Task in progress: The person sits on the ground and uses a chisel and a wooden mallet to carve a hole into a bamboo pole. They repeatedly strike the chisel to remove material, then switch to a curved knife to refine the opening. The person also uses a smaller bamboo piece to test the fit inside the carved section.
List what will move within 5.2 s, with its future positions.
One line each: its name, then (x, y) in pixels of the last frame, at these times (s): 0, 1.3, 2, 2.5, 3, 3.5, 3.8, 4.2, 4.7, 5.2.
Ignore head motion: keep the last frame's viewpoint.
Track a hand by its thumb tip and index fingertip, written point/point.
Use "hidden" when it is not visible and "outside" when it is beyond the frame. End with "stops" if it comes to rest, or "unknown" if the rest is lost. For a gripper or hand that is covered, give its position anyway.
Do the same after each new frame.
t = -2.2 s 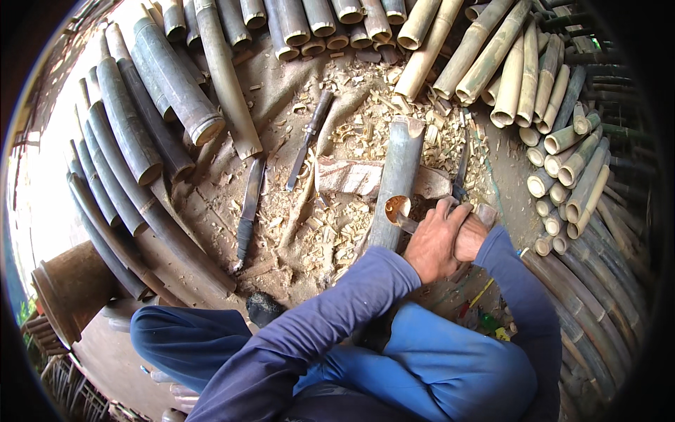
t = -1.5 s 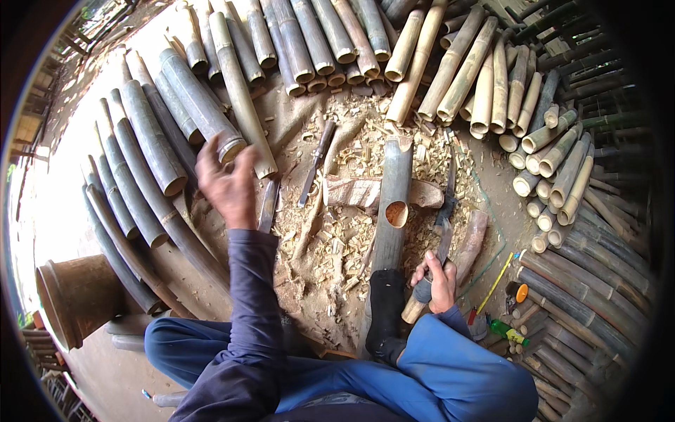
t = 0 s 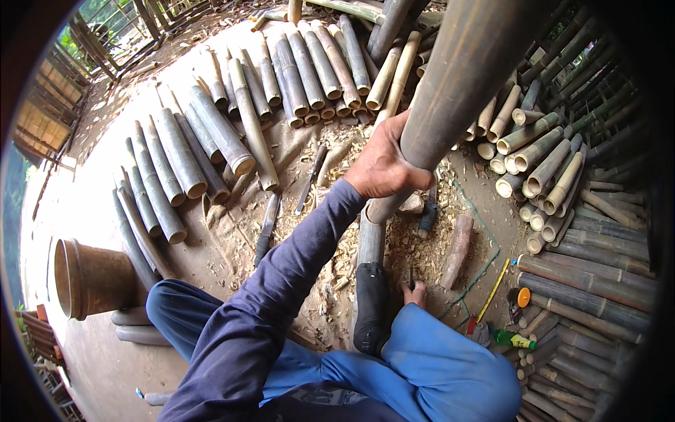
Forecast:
curved knife with black-wrapped wooden handle: (411, 285) (402, 287) (379, 269) (356, 251) (391, 265) (359, 217) (349, 223) (338, 229) (387, 268) (355, 212)
long gray-brown bamboo pole: (441, 116) (305, 105) (280, 202) stops
left hand: (437, 182)/(438, 139) (350, 138)/(322, 113) (374, 300)/(362, 272) (331, 266)/(326, 250) (401, 295)/(378, 285) (334, 216)/(329, 216) (364, 209)/(358, 206) (314, 244)/(310, 239) (393, 294)/(378, 285) (331, 201)/(328, 201)
right hand: (402, 282)/(408, 285) (393, 282)/(400, 284) (396, 241)/(384, 255) (371, 238)/(358, 243) (385, 238)/(383, 256) (370, 208)/(361, 209) (377, 210)/(365, 209) (354, 221)/(344, 229) (382, 244)/(384, 262) (366, 211)/(356, 211)

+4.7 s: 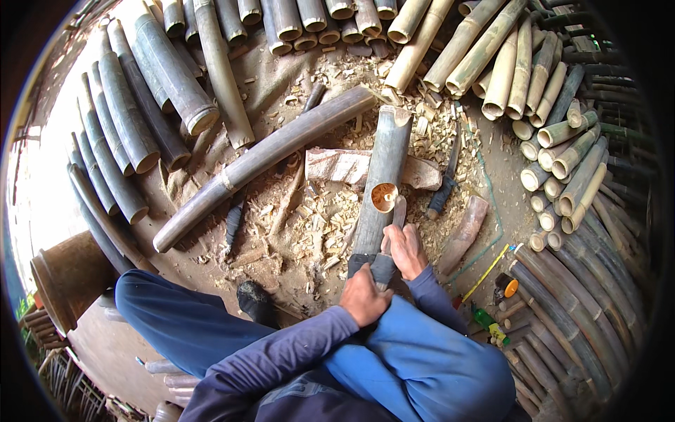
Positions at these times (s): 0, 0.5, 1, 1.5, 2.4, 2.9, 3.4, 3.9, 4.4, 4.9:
curved knife with black-wrapped wooden handle: (387, 256) (360, 196) (358, 200) (400, 244) (421, 203) (395, 258) (420, 194) (422, 200) (417, 213) (397, 257)
left hand: (390, 289)/(373, 271) (329, 185)/(325, 184) (324, 197)/(317, 199) (397, 292)/(416, 272) (444, 217)/(452, 152) (380, 272)/(430, 259) (439, 206)/(464, 159) (439, 214)/(472, 168) (444, 229)/(454, 161) (397, 279)/(437, 251)
right hand: (386, 230)/(384, 245) (373, 191)/(361, 191) (371, 192)/(355, 190) (394, 236)/(383, 235) (428, 206)/(428, 189) (390, 236)/(380, 235) (428, 188)/(436, 172) (430, 194)/(439, 179) (423, 208)/(427, 200) (383, 247)/(386, 247)

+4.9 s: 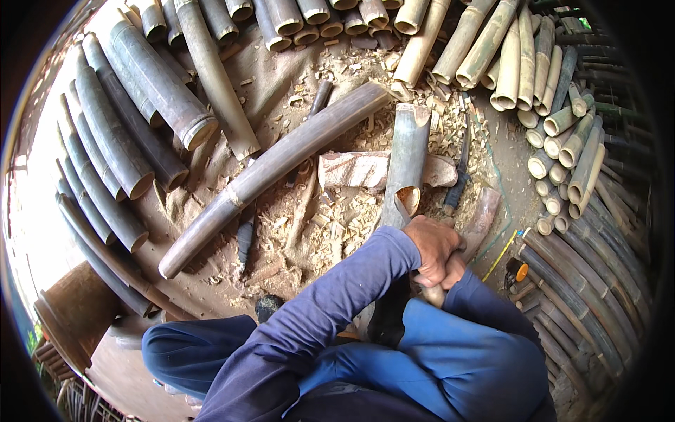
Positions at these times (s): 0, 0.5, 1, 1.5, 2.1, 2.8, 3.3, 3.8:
curved knife with black-wrapped wooden handle: (420, 256) (404, 256) (385, 228) (394, 262) (393, 208) (437, 211) (445, 179) (422, 244)
left hand: (423, 279)/(458, 246) (423, 263)/(464, 223) (338, 232)/(333, 231) (388, 296)/(371, 278) (348, 204)/(342, 207) (446, 221)/(482, 193) (466, 193)/(442, 137) (427, 266)/(449, 229)
right hand: (404, 248)/(406, 246) (411, 236)/(399, 240) (387, 217)/(368, 223) (397, 225)/(391, 243) (389, 192)/(373, 197) (421, 201)/(426, 189) (426, 183)/(429, 172) (404, 237)/(403, 231)

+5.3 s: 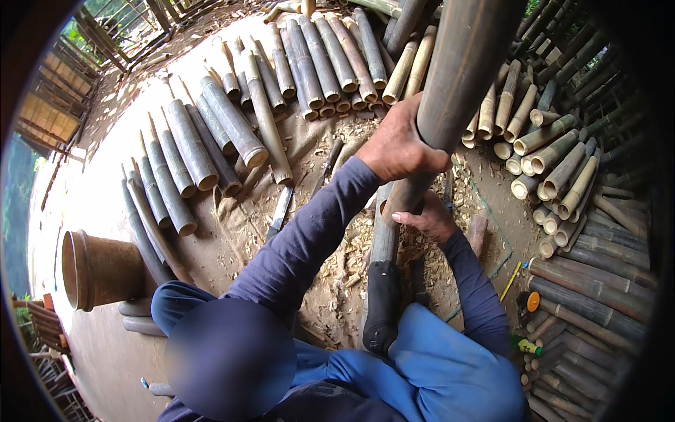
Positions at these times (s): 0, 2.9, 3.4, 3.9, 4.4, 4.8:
curved knife with black-wrapped wooden handle: (418, 276) (423, 290) (364, 274) (366, 270) (396, 282) (353, 235)
long gray-brown bamboo pole: (445, 111) (278, 176) (296, 198) stops
left hand: (448, 163)/(447, 117) (282, 199)/(266, 181) (346, 285)/(339, 266) (355, 280)/(343, 261) (405, 294)/(383, 282) (340, 234)/(332, 231)
right hand: (396, 218)/(395, 196) (418, 291)/(427, 274) (386, 240)/(373, 247) (388, 233)/(376, 241) (395, 244)/(393, 256) (373, 210)/(367, 218)

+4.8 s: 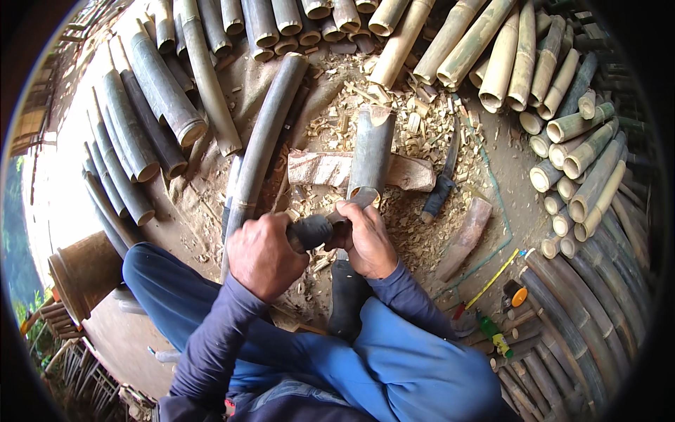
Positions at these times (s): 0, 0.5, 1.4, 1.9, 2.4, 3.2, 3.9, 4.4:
curved knife with black-wrapped wooden handle: (322, 225) (356, 214) (413, 196) (410, 219) (395, 268) (407, 180) (395, 254) (371, 260)
left hand: (297, 247)/(287, 241) (348, 234)/(340, 230) (431, 211)/(457, 157) (430, 230)/(431, 157) (383, 283)/(442, 232) (419, 196)/(413, 128) (406, 263)/(443, 219) (377, 285)/(382, 222)
right hand: (346, 201)/(338, 208) (379, 211)/(353, 204) (429, 193)/(438, 176) (422, 227)/(419, 205) (386, 279)/(392, 262) (398, 171)/(406, 163) (397, 271)/(393, 250) (362, 256)/(353, 240)

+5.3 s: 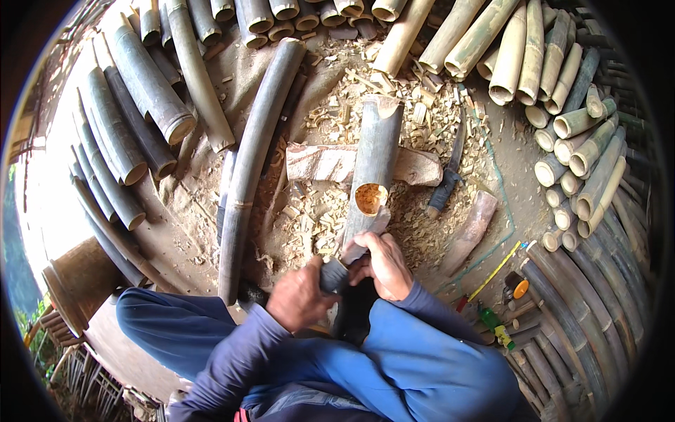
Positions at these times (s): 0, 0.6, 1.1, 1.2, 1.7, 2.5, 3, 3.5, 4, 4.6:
curved knife with black-wrapped wooden handle: (342, 266) (322, 217) (336, 207) (316, 213) (316, 214) (408, 238) (420, 198) (415, 205) (417, 233) (330, 250)
left hand: (331, 295)/(318, 269) (289, 219)/(289, 215) (302, 206)/(300, 200) (282, 212)/(283, 209) (282, 215)/(281, 218) (413, 268)/(458, 243) (441, 222)/(473, 174) (445, 209)/(425, 141) (427, 253)/(457, 194) (294, 262)/(289, 254)
right hand: (358, 234)/(346, 243) (353, 199)/(335, 202) (361, 196)/(342, 196) (353, 195)/(332, 197) (353, 196)/(332, 198) (400, 229)/(410, 219) (430, 201)/(443, 180) (426, 190)/(426, 175) (416, 235)/(415, 216) (354, 232)/(333, 234)

